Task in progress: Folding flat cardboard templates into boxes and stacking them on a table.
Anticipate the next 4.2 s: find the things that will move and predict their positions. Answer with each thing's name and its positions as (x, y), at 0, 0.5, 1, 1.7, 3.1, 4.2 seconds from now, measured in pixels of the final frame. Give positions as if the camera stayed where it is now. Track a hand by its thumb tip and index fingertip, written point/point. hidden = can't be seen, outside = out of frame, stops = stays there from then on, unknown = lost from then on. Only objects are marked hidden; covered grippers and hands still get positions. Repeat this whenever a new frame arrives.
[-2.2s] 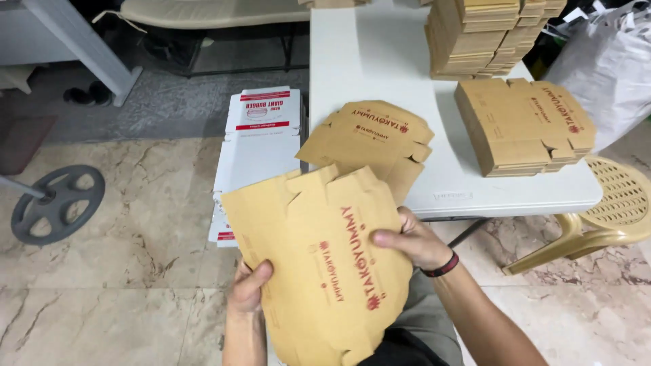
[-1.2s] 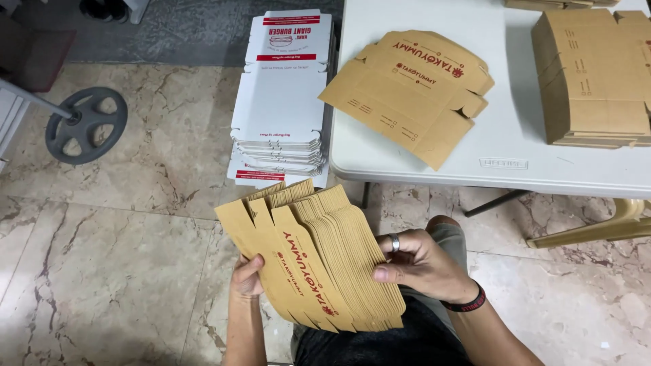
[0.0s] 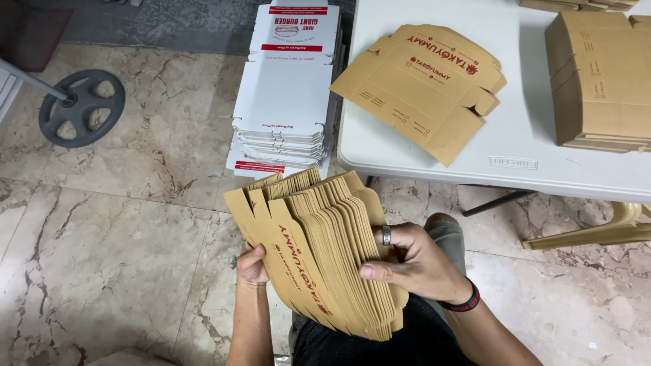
bundle of brown Takoyummy box templates: (317, 256) (319, 264) (324, 252) (324, 228) (325, 246) (320, 241)
left hand: (264, 249)/(269, 223) (263, 250)/(266, 228) (270, 243)/(275, 217) (272, 228)/(266, 199) (274, 239)/(270, 210) (276, 242)/(270, 212)
right hand: (360, 275)/(363, 270) (360, 272)/(359, 211) (362, 269)/(400, 265) (369, 226)/(358, 203) (368, 253)/(360, 225) (374, 236)/(356, 211)

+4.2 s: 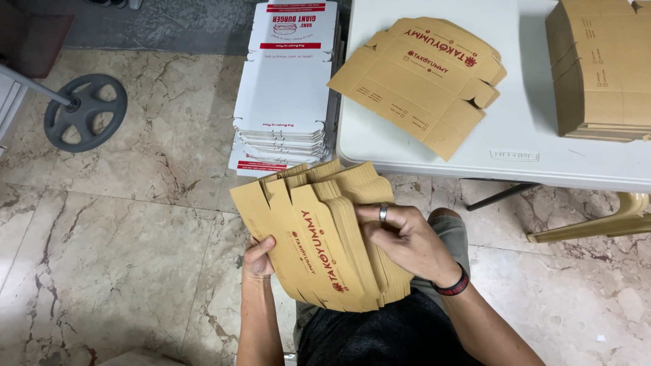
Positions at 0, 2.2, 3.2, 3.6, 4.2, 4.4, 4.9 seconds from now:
bundle of brown Takoyummy box templates: (320, 239) (416, 142) (434, 87) (417, 135) (400, 112) (415, 76) (415, 94)
left hand: (277, 241)/(270, 211) (385, 158)/(374, 156) (403, 48)/(368, 59) (381, 95)/(350, 110) (329, 130)/(331, 98) (342, 121)/(336, 82) (349, 117)/(328, 67)
right hand: (373, 232)/(354, 208) (604, 73)/(521, 58) (482, 141)/(476, 151) (480, 183)/(474, 182) (476, 158)/(472, 140) (478, 126)/(507, 58) (473, 120)/(483, 88)

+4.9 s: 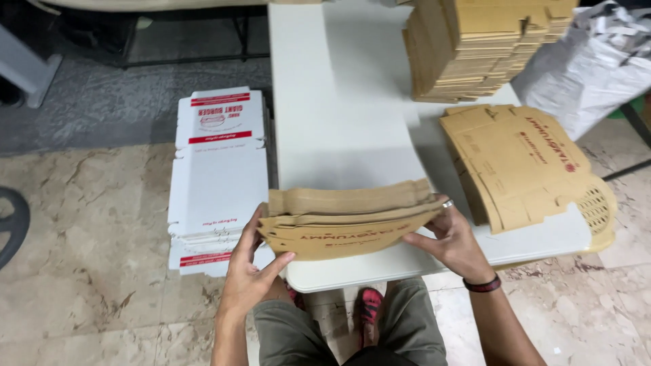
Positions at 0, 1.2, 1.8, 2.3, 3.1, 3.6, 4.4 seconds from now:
bundle of brown Takoyummy box templates: (351, 221) (354, 222) (357, 224) (343, 193) (330, 180) (322, 151) (322, 134)
left hand: (293, 254)/(263, 204) (317, 257)/(272, 210) (306, 259)/(265, 211) (295, 237)/(263, 203) (292, 201)/(282, 192) (285, 166)/(274, 160) (289, 147)/(278, 147)
right hand: (407, 239)/(408, 205) (418, 243)/(446, 205) (420, 243)/(439, 188) (411, 210)/(412, 186) (382, 180)/(396, 180) (375, 152)/(387, 153) (374, 135)/(386, 135)

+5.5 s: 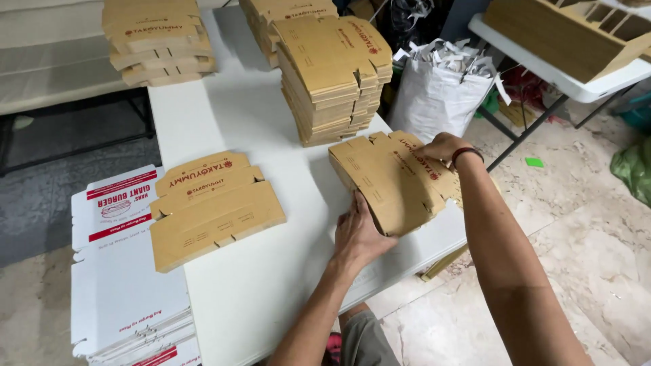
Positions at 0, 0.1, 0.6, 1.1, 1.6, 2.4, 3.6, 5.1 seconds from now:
thick bundle of brown Takoyummy box templates: (397, 181) (397, 181) (394, 179) (395, 178) (397, 176) (358, 190) (277, 259) (274, 273)
left hand: (398, 241)/(357, 191) (405, 241)/(358, 194) (397, 241)/(358, 196) (404, 242)/(360, 198) (402, 243)/(358, 199) (332, 291)/(276, 249) (228, 323)/(196, 284) (232, 319)/(206, 286)
right hand: (411, 157)/(430, 155) (415, 157)/(431, 154) (417, 159)/(432, 146) (413, 155)/(428, 145) (413, 156)/(430, 138) (378, 180)/(375, 161) (395, 190)/(381, 236) (236, 325)/(236, 238)

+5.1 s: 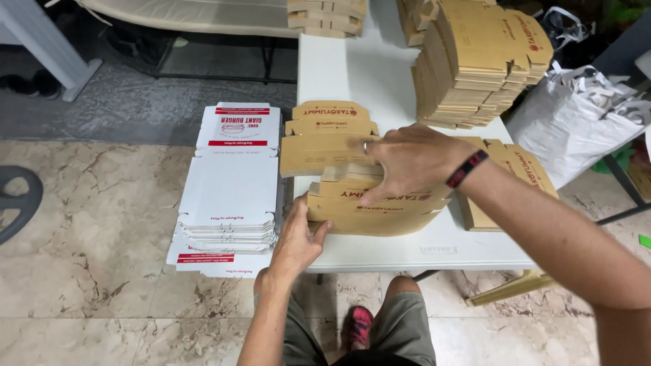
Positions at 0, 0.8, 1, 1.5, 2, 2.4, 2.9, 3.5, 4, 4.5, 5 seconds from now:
thick bundle of brown Takoyummy box templates: (374, 201) (319, 286) (305, 338) outside outside outside outside outside outside outside outside
left hand: (327, 225)/(315, 193) (305, 309)/(304, 314) (279, 338)/(280, 332) (265, 362)/(267, 334) (187, 356)/(180, 334) (259, 320)/(267, 348) (243, 317)/(252, 349) (197, 348)/outside (172, 365)/outside (180, 361)/outside (182, 357)/outside
right hand: (356, 212)/(366, 156) (354, 264)/(401, 293) (345, 304)/(374, 261) (299, 324)/(313, 313) (288, 337)/(316, 325) outside/(302, 336) (289, 353)/(301, 325) outside outside (322, 363)/(306, 354) outside

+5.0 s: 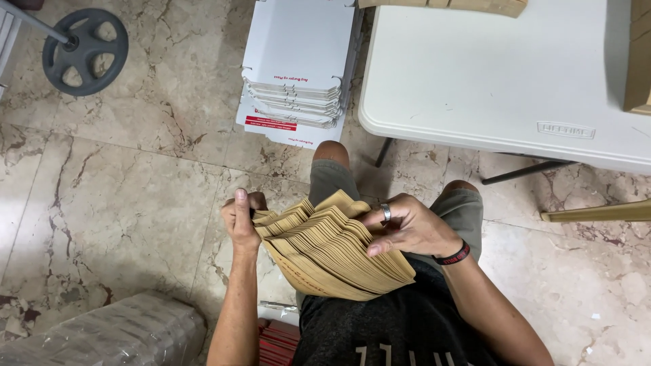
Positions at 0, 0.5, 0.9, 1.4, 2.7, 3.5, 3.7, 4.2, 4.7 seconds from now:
left hand: (240, 190)/(261, 220) (245, 187)/(263, 218) (245, 187)/(264, 218) (246, 185)/(264, 216) (252, 180)/(269, 208) stops
right hand: (365, 254)/(351, 231) (365, 248)/(350, 224) (364, 253)/(348, 227) (366, 225)/(344, 208) (366, 243)/(348, 218) (366, 223)/(346, 201) (367, 239)/(349, 216) (363, 249)/(347, 214) (365, 244)/(347, 216)

